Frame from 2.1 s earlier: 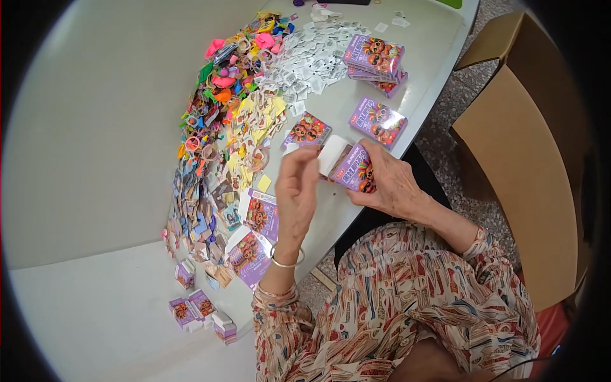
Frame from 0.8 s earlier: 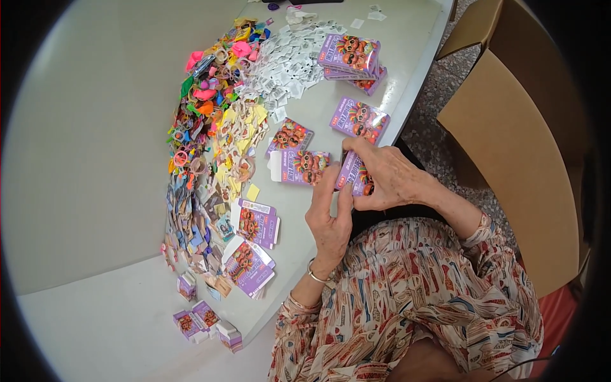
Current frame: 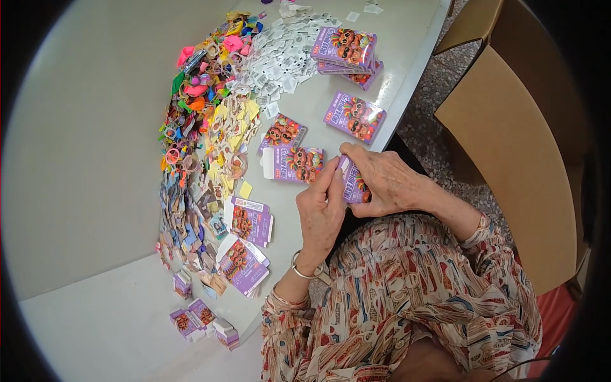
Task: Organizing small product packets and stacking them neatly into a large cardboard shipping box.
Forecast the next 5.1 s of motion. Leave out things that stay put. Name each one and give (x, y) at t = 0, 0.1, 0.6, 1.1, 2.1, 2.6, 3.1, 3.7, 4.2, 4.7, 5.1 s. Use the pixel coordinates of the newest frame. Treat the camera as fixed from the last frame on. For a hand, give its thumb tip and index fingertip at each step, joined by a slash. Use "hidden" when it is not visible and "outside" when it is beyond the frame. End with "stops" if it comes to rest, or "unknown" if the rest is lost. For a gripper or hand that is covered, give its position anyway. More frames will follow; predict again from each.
purple cartoon product box: (353, 180) (354, 181) (355, 185) (356, 189) (355, 118) (363, 113) stops
purple cartoon product box: (298, 164) (298, 164) (298, 164) (298, 164) (298, 164) (298, 164) (294, 165) (303, 176) (306, 185) stops
yellow-backed sticker: (245, 189) (245, 189) (245, 189) (245, 189) (245, 189) (245, 189) (245, 189) (245, 189) (245, 189) (245, 189) (260, 185)
left hand: (339, 174)/(336, 158) (338, 175)/(335, 159) (335, 176)/(335, 163) (338, 188)/(338, 170) (291, 238)/(268, 212) (273, 220)/(259, 194) (264, 211)/(258, 186) (232, 247)/(229, 230) (231, 249)/(232, 234) (245, 199)/(239, 198) (241, 191)/(241, 191)
right hand: (357, 200)/(347, 150) (357, 200)/(347, 150) (362, 205)/(347, 152) (357, 206)/(343, 158) (358, 137)/(356, 87) (323, 181)/(321, 144) (303, 190)/(302, 153) (316, 194)/(315, 149) (322, 202)/(317, 160) (331, 193)/(324, 153) (328, 194)/(322, 152)

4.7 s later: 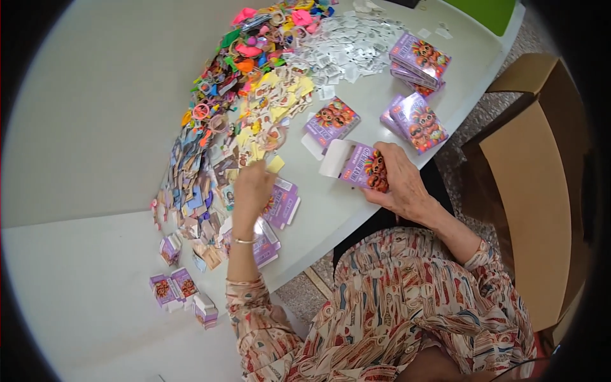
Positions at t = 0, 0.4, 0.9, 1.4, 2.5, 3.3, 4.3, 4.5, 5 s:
purple cartoon product box: (365, 167) (361, 170) (359, 167) (357, 164) (356, 163) (356, 159) (368, 154) stops
yellow-backed sticker: (276, 164) (297, 163) (329, 160) hidden hidden hidden hidden hidden hidden
small yellow plastic toy: hidden hidden hidden hidden hidden (243, 112) (342, 138) (335, 144) (337, 142)
left hand: (270, 175)/(264, 172) (268, 166)/(268, 165) (318, 170)/(319, 154) (276, 141)/(269, 132) (326, 152)/(328, 142) (254, 124)/(251, 121) (321, 77)/(319, 75) (321, 66)/(310, 59) (302, 71)/(300, 74)
right hand: (367, 189)/(374, 148) (364, 190)/(372, 147) (364, 189)/(368, 145) (362, 186)/(370, 143) (359, 186)/(365, 141) (356, 183)/(366, 139) (360, 180)/(374, 137) (353, 183)/(368, 140) (352, 182)/(369, 140)

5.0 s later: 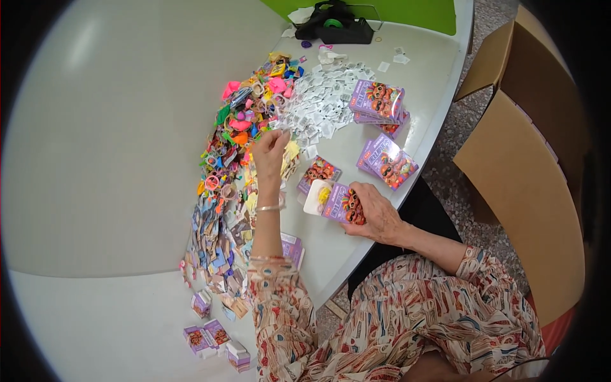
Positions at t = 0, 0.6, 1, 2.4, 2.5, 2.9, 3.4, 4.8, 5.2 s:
purple cartoon product box: (345, 204) (344, 209) (344, 206) (343, 205) (343, 203) (343, 205) (345, 201) (353, 214) (356, 219)
small white sachet: (285, 133) (319, 189) (319, 185) hidden hidden hidden hidden hidden hidden
left hand: (285, 137)/(285, 139) (316, 198)/(315, 194) (319, 193)/(316, 188) (305, 152)/(301, 147) (296, 152)/(292, 150) (320, 201)/(319, 195) (310, 213)/(306, 201) (331, 212)/(332, 202) (342, 214)/(339, 203)
right hand: (345, 227)/(351, 187) (346, 227)/(352, 192) (346, 225)/(352, 189) (343, 226)/(353, 188) (343, 223)/(354, 186) (344, 225)/(351, 185) (344, 223)/(348, 172) (355, 233)/(347, 187) (357, 235)/(349, 193)

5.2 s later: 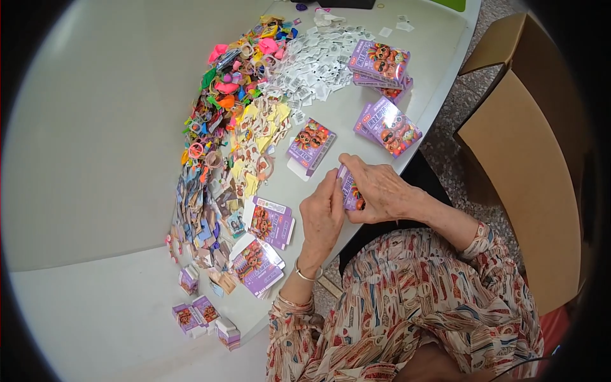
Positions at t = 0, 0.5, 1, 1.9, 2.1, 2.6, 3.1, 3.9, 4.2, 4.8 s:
purple cartoon product box: (352, 188) (355, 191) (353, 190) (391, 127) (387, 119) (368, 108) stops
purple cartoon product box: (311, 144) (311, 144) (311, 144) (311, 144) (311, 144) (318, 159) (337, 178) (357, 181) (362, 189) (337, 181)
left hand: (337, 182)/(334, 170) (342, 196)/(340, 175) (333, 193)/(337, 181) (363, 130)/(363, 118) (343, 136)/(329, 121) (322, 185)/(306, 147) (304, 178)/(289, 154) (301, 116)/(300, 110) (288, 127)/(284, 119) (325, 186)/(323, 168)
right hand: (354, 206)/(346, 159) (356, 210)/(348, 161) (358, 208)/(349, 163) (391, 175)/(423, 114) (388, 147)/(416, 104) (370, 168)/(395, 114) (354, 199)/(354, 151) (352, 199)/(364, 152) (356, 204)/(365, 161) (350, 198)/(353, 153)

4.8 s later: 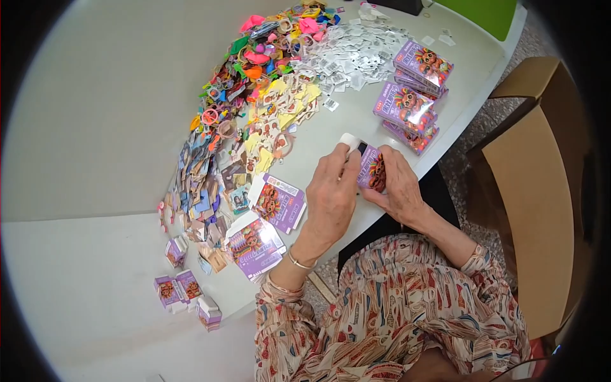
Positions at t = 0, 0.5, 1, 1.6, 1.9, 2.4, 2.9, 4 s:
purple cartoon product box: (369, 168) (360, 160) (355, 158) (358, 165) (349, 174) (351, 164) (343, 164) (359, 172)
pink ring toy with orange charm: (283, 145) (284, 143) (302, 136) (346, 145) hidden hidden hidden hidden
left hand: (350, 173)/(352, 153) (285, 149)/(281, 144) (292, 139)/(293, 134) (333, 162)/(334, 153) (331, 180)/(336, 173) (254, 126)/(253, 124) (297, 141)/(296, 129) (340, 170)/(337, 155)
right hand: (367, 191)/(380, 147) (360, 182)/(376, 139) (359, 182)/(368, 140) (363, 187)/(371, 144) (356, 193)/(360, 151) (351, 184)/(364, 141) (348, 182)/(354, 141) (356, 192)/(353, 143)

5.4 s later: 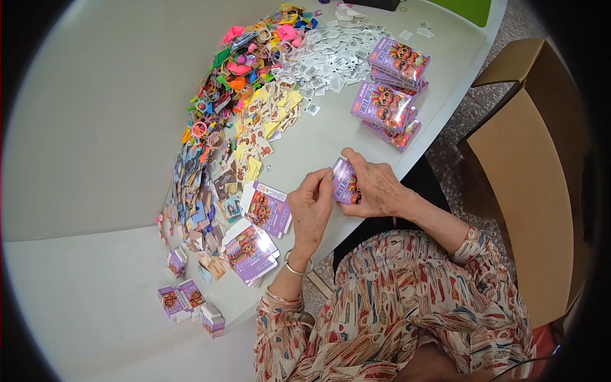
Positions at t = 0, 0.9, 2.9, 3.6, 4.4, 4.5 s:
purple cartoon product box: (402, 136) (402, 136) (360, 141) (357, 142) (351, 144) (350, 137)
purple cartoon product box: (382, 106) (382, 106) (363, 154) (362, 154) (355, 155) (353, 148)
purple cartoon product box: (347, 181) (347, 182) (366, 168) (365, 169) (356, 167) (355, 163)
left hand: (328, 176)/(329, 170) (332, 190)/(332, 181) (365, 183)/(327, 128) (346, 164)/(324, 128) (356, 178)/(335, 129) (353, 174)/(334, 125)
right hand: (346, 200)/(346, 151) (344, 199)/(343, 154) (370, 186)/(378, 114) (368, 184)/(372, 119) (384, 169)/(400, 105) (413, 111)/(436, 75)

